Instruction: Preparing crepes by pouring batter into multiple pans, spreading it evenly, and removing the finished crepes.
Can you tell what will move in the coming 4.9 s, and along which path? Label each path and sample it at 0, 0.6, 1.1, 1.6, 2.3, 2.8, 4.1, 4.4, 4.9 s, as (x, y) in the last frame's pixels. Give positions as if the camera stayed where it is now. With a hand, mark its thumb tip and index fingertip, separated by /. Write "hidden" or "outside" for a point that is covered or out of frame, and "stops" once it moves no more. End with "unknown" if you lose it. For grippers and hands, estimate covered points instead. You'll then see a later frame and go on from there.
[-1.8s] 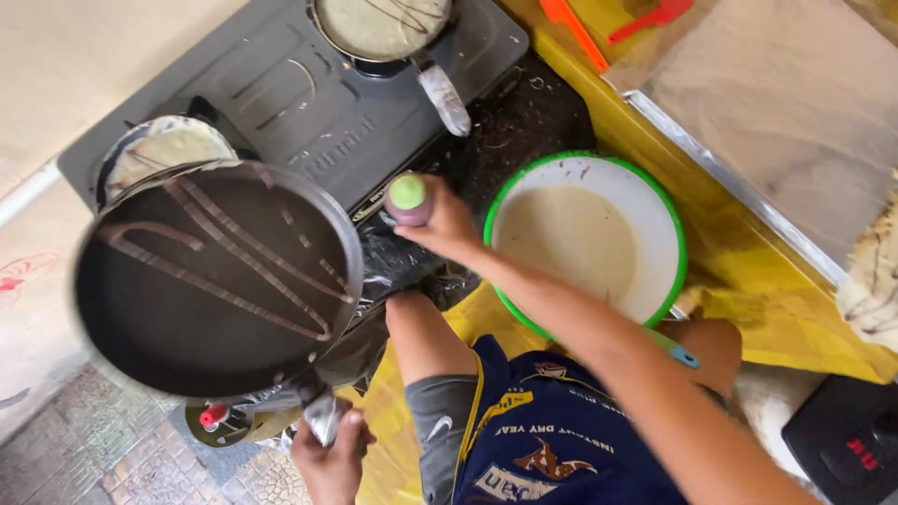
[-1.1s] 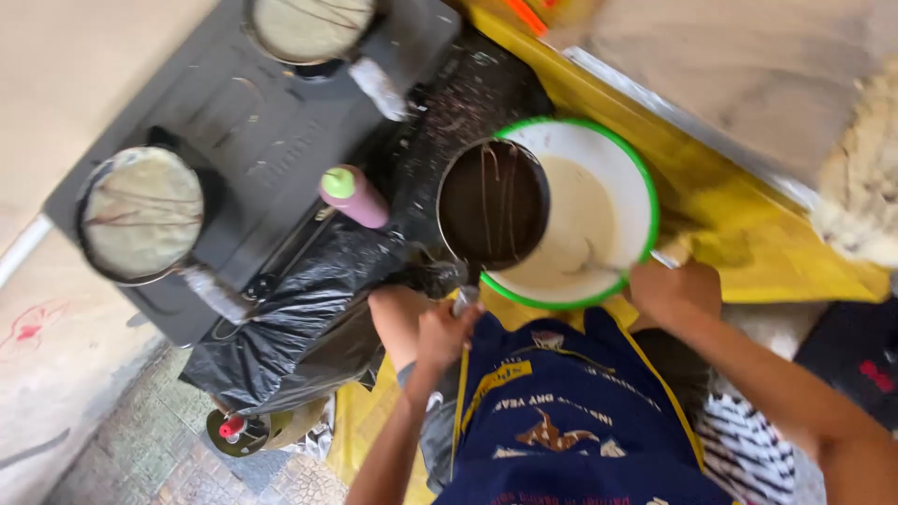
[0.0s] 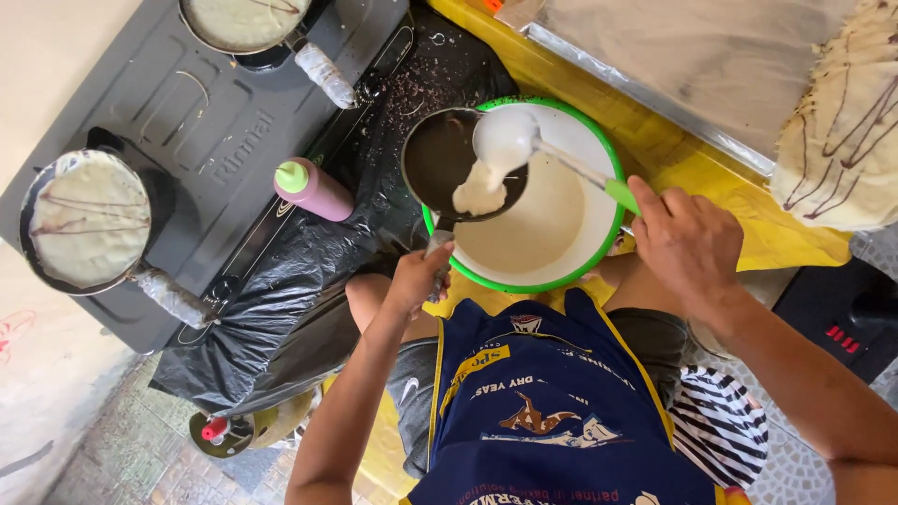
small black frying pan: (463, 166) (471, 134) (521, 199) (543, 178) (561, 183) (526, 171) (510, 170) (536, 182) (511, 197)
metal ladle with green handle: (561, 159) (554, 176) (567, 178) (617, 157) (614, 170) (634, 221) (569, 258) (571, 259) (593, 266)
chocolate-striped crepe: hidden hidden (523, 201) (543, 181) (562, 186) (518, 172) hidden hidden (509, 197)
left hand: (452, 246)/(445, 268) (486, 256)/(489, 267) (486, 254)/(476, 278) (503, 289)/(494, 297) (509, 297)/(500, 309) (490, 285)/(481, 296) (450, 269)/(426, 275) (449, 254)/(437, 272) (443, 272)/(437, 272)
right hand: (643, 210)/(633, 180) (659, 234)/(641, 208) (624, 234)/(627, 203) (680, 225)/(682, 196) (675, 236)/(681, 206) (704, 278)/(712, 247) (593, 275)/(597, 276) (583, 275)/(600, 245) (331, 299)/(321, 292)

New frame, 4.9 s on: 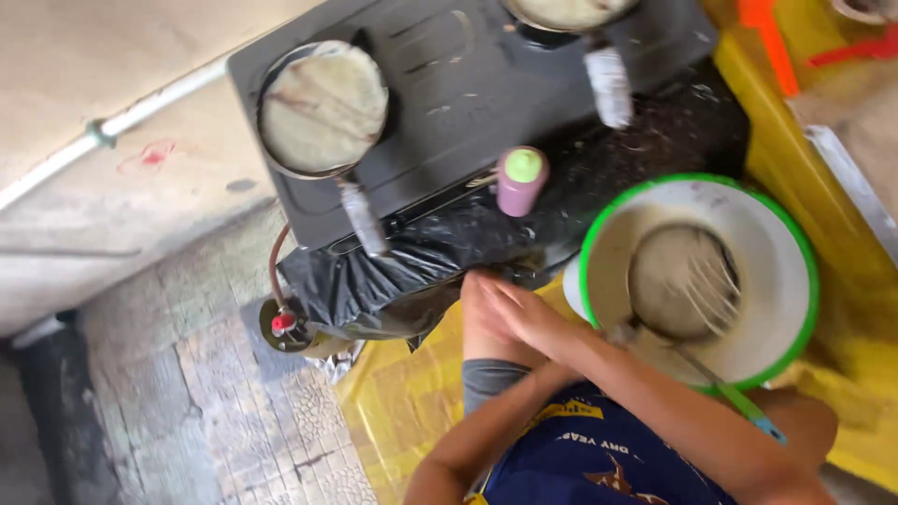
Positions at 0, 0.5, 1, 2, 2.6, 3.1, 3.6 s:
small black frying pan: (683, 282) (643, 151) (323, 107) hidden (328, 100) stops
small black frying pan: (323, 109) (285, 51) (714, 157) outside outside (731, 161) (382, 223)
chocolate-striped crepe: (324, 109) (287, 47) (718, 155) outside stops
chocolate-striped crepe: (683, 282) (646, 148) (324, 105) hidden (327, 100) stops
left hand: (568, 311)/(561, 307) (529, 285)/(523, 292) (348, 185)/(364, 204) unknown
right hand: (491, 294)/(478, 280) (339, 180)/(331, 189) (785, 369)/(723, 321) outside outside (766, 347)/(697, 352) (484, 203)/(537, 153)

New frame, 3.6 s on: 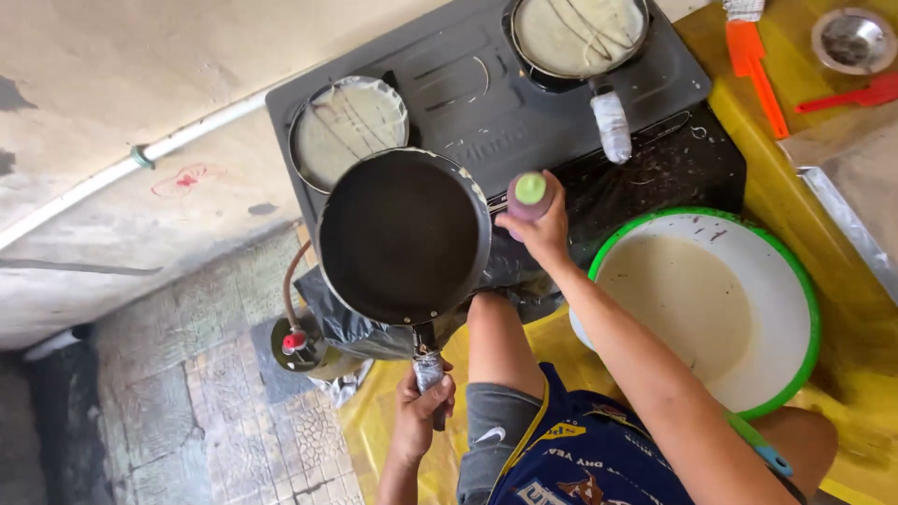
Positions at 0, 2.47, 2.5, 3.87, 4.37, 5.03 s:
small black frying pan: (404, 236) (668, 197) (688, 201) (870, 380) (607, 297) (652, 290)
metal ladle with green handle: (744, 432) (744, 432) (744, 432) (744, 432) (744, 432) (752, 371)
red plastic spatula: (850, 97) outside outside outside (889, 99) (882, 112)
left hand: (451, 377)/(448, 370) (623, 319)/(608, 339) (638, 322)/(621, 339) (731, 459)/(700, 463) (562, 400)/(548, 418) (587, 366)/(560, 374)
right hand: (500, 220)/(550, 175) outside outside outside (823, 113)/(837, 121) (794, 417)/(791, 423)

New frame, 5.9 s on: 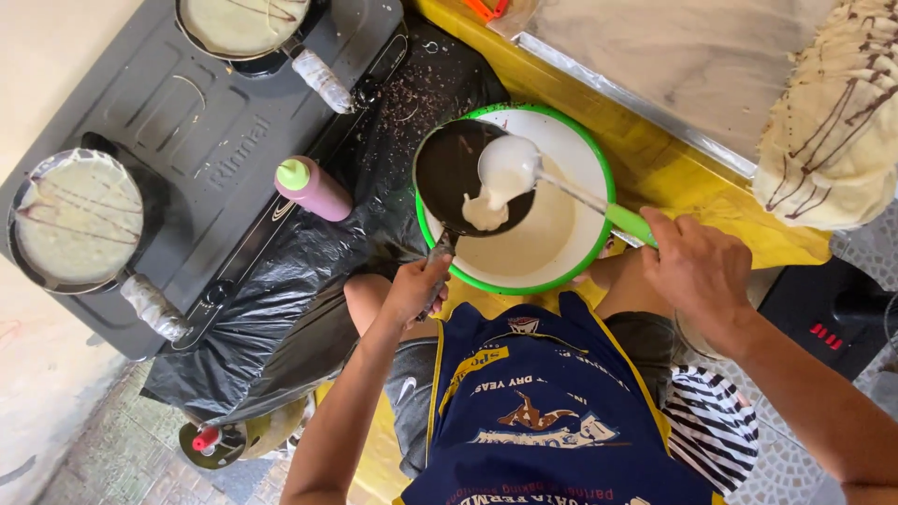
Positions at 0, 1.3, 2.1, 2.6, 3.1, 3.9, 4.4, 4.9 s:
small black frying pan: (473, 177) (543, 198) (524, 178) (509, 196) (513, 200) (482, 198) (356, 37) outside
small black frying pan: (244, 17) (244, 17) (244, 17) (244, 17) (244, 17) (244, 17) outside (694, 126)
metal ladle with green handle: (572, 191) (582, 188) (625, 226) (636, 196) (562, 259) (580, 272) stops
chocolate-striped crepe: (244, 17) (244, 17) (244, 17) (244, 17) (244, 17) (244, 17) outside (697, 123)
left hand: (450, 256)/(446, 279) (501, 280)/(489, 297) (489, 274)/(484, 295) (470, 281)/(465, 292) (442, 268)/(426, 283) (460, 271)/(448, 292) (382, 140)/(396, 172) (310, 51)/(328, 70)
right hand: (649, 240)/(648, 209) (637, 251)/(648, 224) (709, 289)/(704, 258) (685, 258)/(689, 240) (586, 272)/(595, 268) (400, 105)/(403, 97) outside/(389, 2) (766, 264)/(706, 245)

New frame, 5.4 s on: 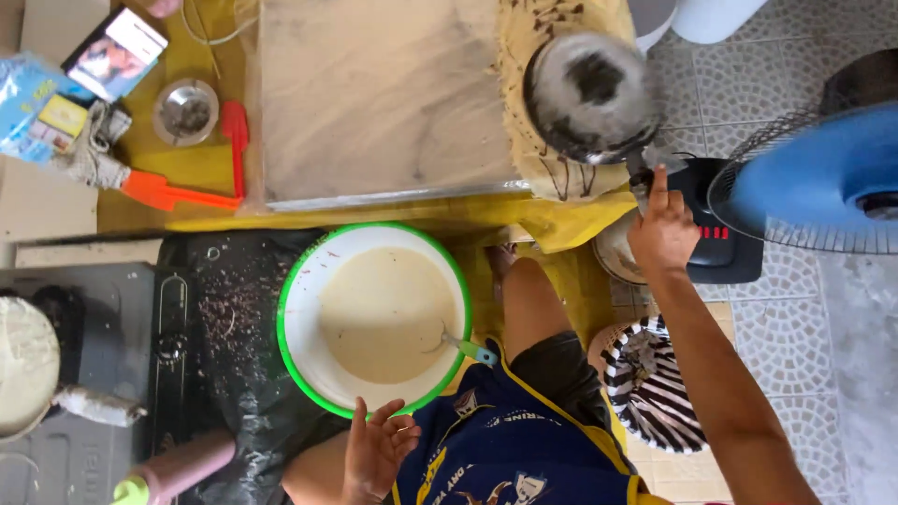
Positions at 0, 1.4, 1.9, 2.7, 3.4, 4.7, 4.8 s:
small black frying pan: (592, 98) outside (247, 492) (265, 434) (244, 465) (292, 363) (301, 359)
squeeze bottle with green cap: (175, 470) (175, 470) (277, 464) (328, 406) (171, 474) stops
metal ladle with green handle: (463, 346) (463, 346) (463, 346) (463, 346) hidden (334, 333) (327, 340)
left hand: (356, 400)/(403, 404) outside outside outside outside (308, 462)/(333, 472) (322, 466)/(347, 471)
right hand: (645, 213)/(663, 165) (217, 493)/(182, 425) (282, 501)/(265, 437) (316, 440)/(308, 369) (389, 378)/(384, 351) (427, 335)/(385, 325) (421, 341)/(379, 331)

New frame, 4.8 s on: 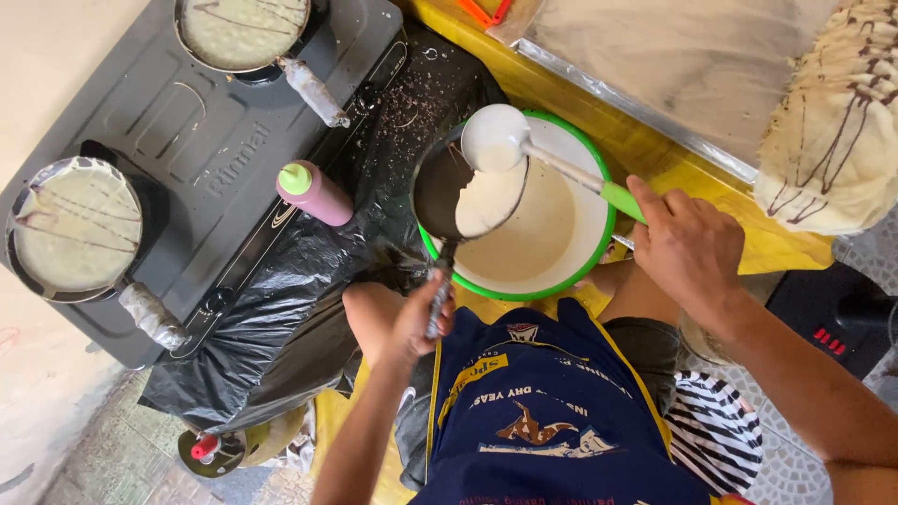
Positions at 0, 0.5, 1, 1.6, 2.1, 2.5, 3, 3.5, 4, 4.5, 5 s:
small black frying pan: (76, 229) (76, 229) (76, 229) (76, 229) (76, 229) (76, 229) (76, 229) (77, 229) (64, 122) (560, 137) outside
small black frying pan: (469, 182) (517, 156) (540, 201) (537, 202) (519, 203) (514, 215) (515, 210) (482, 230) (213, 179) (95, 221) hidden
metal ladle with green handle: (558, 164) (558, 201) (587, 180) (636, 182) (565, 263) (559, 267) (583, 277) stops
chocolate-striped crepe: (77, 227) (77, 227) (77, 227) (77, 227) (77, 227) (77, 227) (77, 227) (76, 228) (70, 118) (563, 137) (807, 169)
left hand: (439, 275)/(450, 295) (487, 252)/(497, 276) (496, 284)/(485, 304) (490, 292)/(484, 311) (448, 290)/(428, 298) (440, 284)/(438, 295) (453, 289)/(455, 292) (390, 275)/(389, 275) (259, 276)/(285, 284) (164, 311)/(181, 298) (334, 303)/(378, 325)
right hand: (653, 215)/(632, 179) (644, 253)/(630, 216) (647, 244)/(646, 212) (688, 244)/(697, 212) (596, 277)/(599, 275) (577, 270)/(578, 277) (430, 296)/(427, 282) (125, 297)/(155, 313) (241, 220)/(202, 236) (666, 286)/(609, 269) (809, 277)/(870, 256)

